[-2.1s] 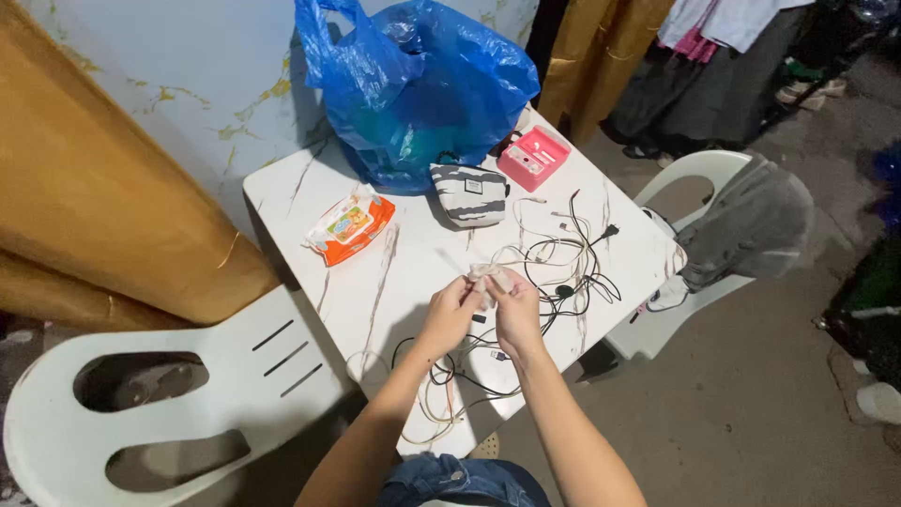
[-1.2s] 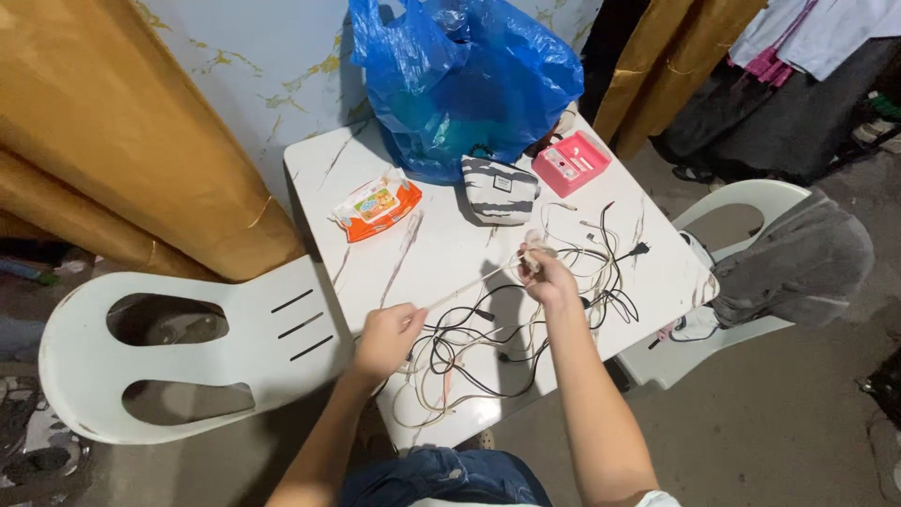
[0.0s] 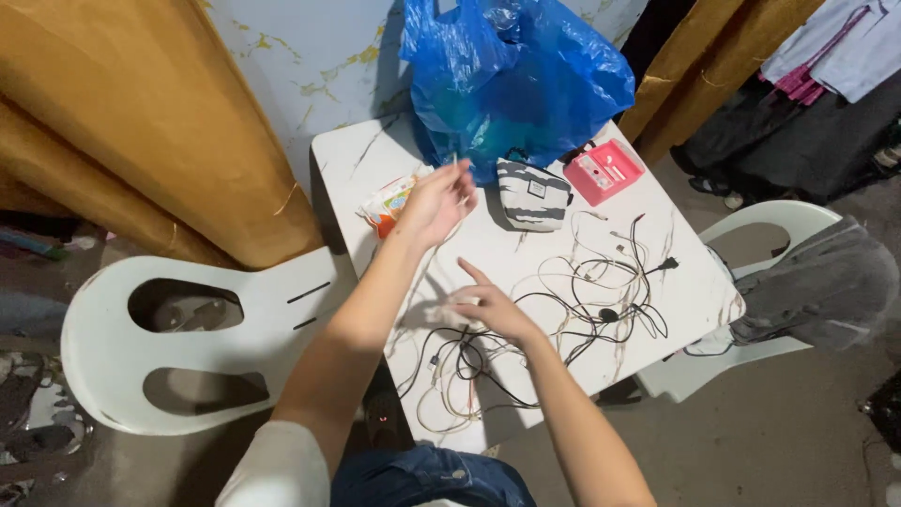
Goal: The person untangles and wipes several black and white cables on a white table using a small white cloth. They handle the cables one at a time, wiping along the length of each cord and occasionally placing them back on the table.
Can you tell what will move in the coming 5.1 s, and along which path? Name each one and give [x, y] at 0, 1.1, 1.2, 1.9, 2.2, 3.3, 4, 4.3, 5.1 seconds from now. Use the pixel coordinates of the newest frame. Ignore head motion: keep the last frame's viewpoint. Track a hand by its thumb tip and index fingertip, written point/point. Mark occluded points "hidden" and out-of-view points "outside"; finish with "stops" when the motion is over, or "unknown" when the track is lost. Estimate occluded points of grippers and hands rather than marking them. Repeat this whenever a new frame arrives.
small white cloth: [448, 310] [494, 279] [496, 277] [626, 364] [625, 374] [505, 301] [537, 247] [531, 298] [499, 292]
black cable with red plug: [556, 299] [556, 299] [556, 299] [556, 299] [554, 297] [554, 280] [507, 271] [480, 247] [529, 265]
left hand: [456, 168]/[465, 167] [393, 231]/[388, 230] [394, 237]/[390, 235] [460, 311]/[468, 306] [463, 344]/[468, 333] [526, 219]/[534, 229] [468, 292]/[480, 293] [464, 264]/[486, 253] [486, 308]/[483, 303]
right hand: [459, 310]/[449, 302] [494, 279]/[495, 265] [498, 276]/[499, 263] [637, 364]/[628, 350] [633, 379]/[622, 365] [499, 300]/[487, 288] [547, 250]/[541, 233] [538, 299]/[525, 283] [507, 296]/[500, 289]

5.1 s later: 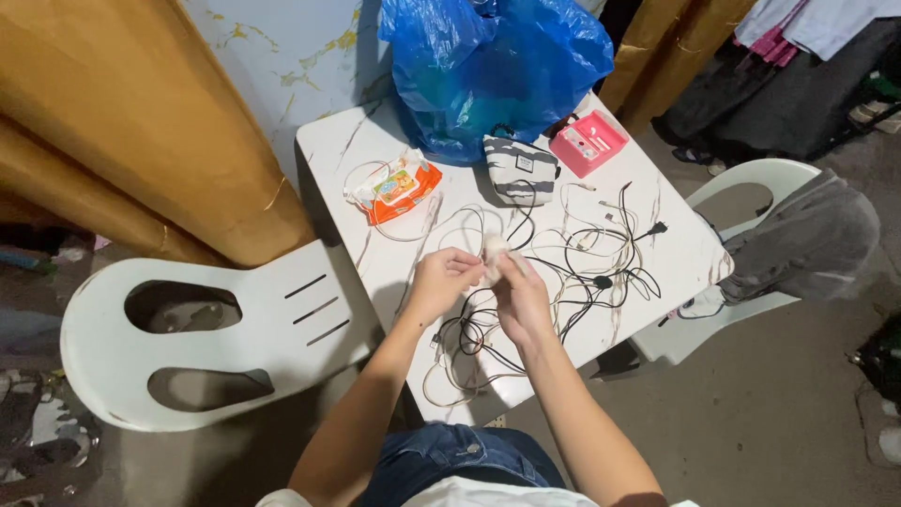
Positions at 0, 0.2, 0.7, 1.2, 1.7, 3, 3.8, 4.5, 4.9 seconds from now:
small white cloth: [494, 256] [486, 261] [476, 262] [519, 237] [495, 260] [544, 263] [551, 256] [528, 251] [522, 239]
black cable with red plug: [521, 232] [521, 235] [508, 250] [472, 278] [528, 261] [554, 222] [566, 231] [560, 233] [546, 228]
left hand: [483, 273]/[480, 269] [479, 275]/[479, 275] [475, 276]/[474, 274] [427, 304]/[425, 316] [483, 266]/[483, 284] [532, 229]/[540, 216] [549, 241]/[554, 228] [522, 253]/[520, 247] [511, 249]/[510, 238]
right hand: [502, 259]/[495, 254] [496, 267]/[488, 260] [485, 262]/[480, 255] [527, 240]/[523, 232] [503, 259]/[500, 252] [550, 267]/[550, 261] [567, 255]/[564, 229] [533, 246]/[522, 244] [529, 235]/[519, 230]

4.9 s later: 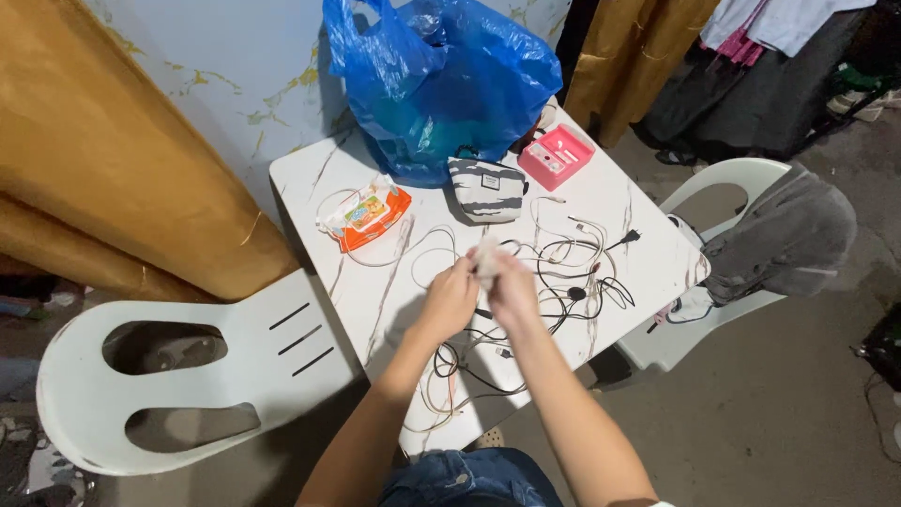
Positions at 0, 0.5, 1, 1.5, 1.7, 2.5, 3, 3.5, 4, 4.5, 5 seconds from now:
small white cloth: [487, 259] [508, 259] [459, 283] [500, 263] [472, 273] [478, 282] [472, 267] [512, 255] [555, 262] [504, 256] [538, 189]
black cable with red plug: [507, 248] [478, 278] [491, 258] [459, 281] [456, 301] [451, 301] [445, 292] [447, 286] [474, 264] [457, 257] [462, 196]
left hand: [472, 272]/[471, 260] [446, 295]/[448, 303] [443, 291]/[444, 293] [404, 299]/[400, 308] [439, 288]/[443, 297] [438, 305]/[436, 307] [414, 306]/[416, 305] [375, 314]/[373, 321] [406, 274]/[404, 278] [442, 241]/[442, 246] [360, 222]/[369, 219]
right hand: [493, 255]/[483, 251] [508, 258]/[500, 246] [461, 284]/[450, 279] [514, 254]/[501, 248] [490, 260]/[474, 257] [482, 277]/[472, 273] [481, 259]/[473, 253] [526, 246]/[518, 240] [567, 259]/[555, 250] [498, 255]/[490, 229] [521, 164]/[516, 169]

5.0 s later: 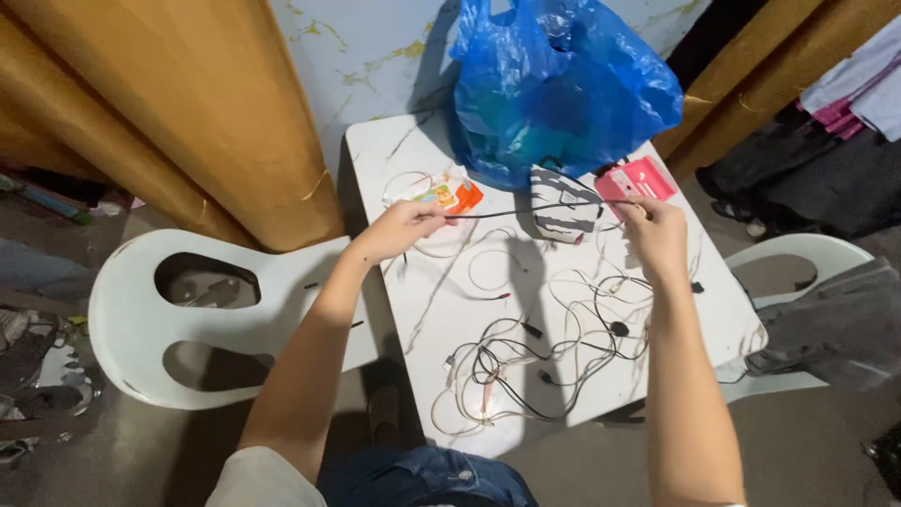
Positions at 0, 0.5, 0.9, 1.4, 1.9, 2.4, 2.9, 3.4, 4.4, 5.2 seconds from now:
small white cloth: [633, 232] [572, 252] [495, 291] [506, 281] [579, 346] [606, 412] [576, 347] [513, 332] [509, 316] [504, 326]
black cable with red plug: [528, 210] [522, 177] [459, 184] [505, 206] stops
white charging cable: [458, 401] [458, 401] [458, 401] [458, 401] [458, 401] [479, 386] [505, 345] [519, 321] [508, 317] [496, 334]
left hand: [444, 222]/[452, 221] [454, 108]/[466, 107] [438, 182]/[454, 175] [435, 205]/[442, 183] [467, 292]/[470, 286] [500, 344]/[498, 343] [538, 313]/[533, 311] [548, 282]/[547, 279] [500, 319]/[502, 309] [495, 328]/[494, 325]
right hand: [623, 204]/[614, 206] [565, 231]/[561, 233] [495, 288]/[507, 278] [508, 265]/[509, 258] [586, 329]/[586, 329] [621, 402]/[617, 393] [590, 350]/[598, 329] [521, 328]/[517, 326] [525, 323]/[505, 299] [512, 326]/[502, 316]

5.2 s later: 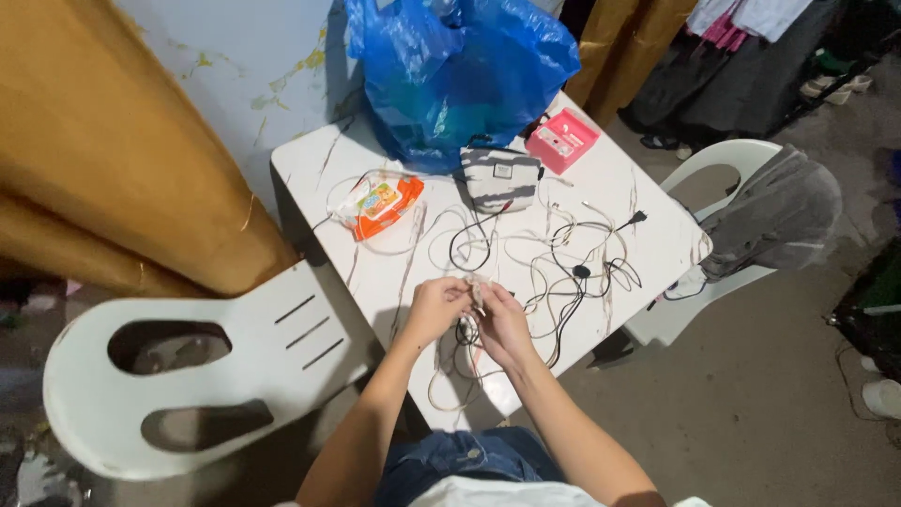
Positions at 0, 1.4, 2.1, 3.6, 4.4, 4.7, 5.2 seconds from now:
small white cloth: [479, 292] [485, 294] [529, 256] [549, 276] [542, 291] [537, 283] [528, 299]
white charging cable: [472, 299] [475, 299] [493, 290] [546, 265] [561, 285] [570, 290] [543, 288]
left hand: [470, 296]/[470, 293] [474, 298]/[470, 297] [451, 315]/[435, 324] [509, 262]/[512, 254] [536, 289]/[535, 273] [533, 280]/[534, 268] [504, 280]/[507, 269]
right hand: [486, 289]/[475, 283] [498, 282]/[490, 281] [534, 252]/[531, 252] [563, 270]/[545, 261] [557, 283]/[556, 270] [553, 283]/[551, 273] [531, 301]/[536, 291]

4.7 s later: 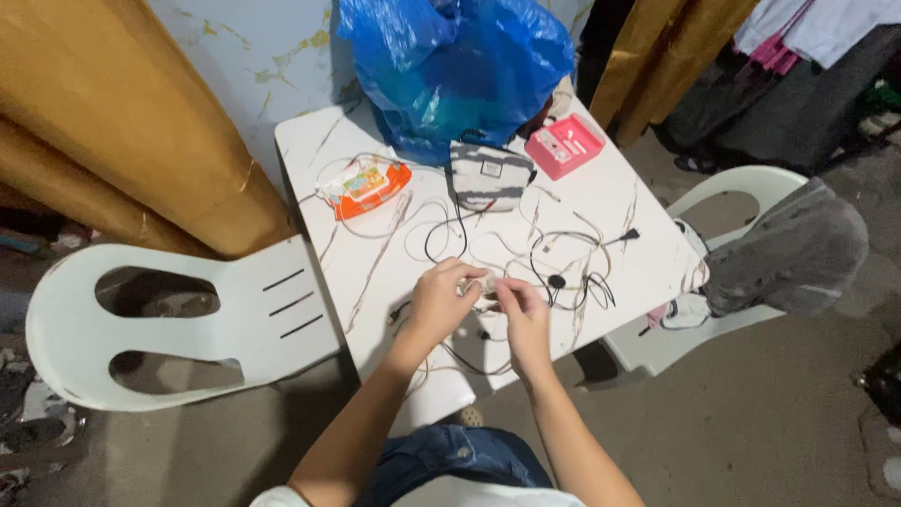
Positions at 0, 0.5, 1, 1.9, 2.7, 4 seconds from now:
small white cloth: [483, 286] [478, 301] [436, 266] [457, 273] [470, 259] [505, 238]
white charging cable: [469, 289] [454, 285] [433, 281] [425, 291] [447, 284] [458, 285]
left hand: [475, 281]/[478, 269] [448, 278]/[455, 267] [425, 284]/[424, 281] [406, 297]/[402, 295] [432, 293]/[429, 301] [432, 309]/[424, 320]
right hand: [502, 288]/[504, 279] [486, 305]/[495, 296] [446, 288]/[446, 283] [464, 285]/[458, 279] [475, 268]/[469, 262] [503, 246]/[494, 237]

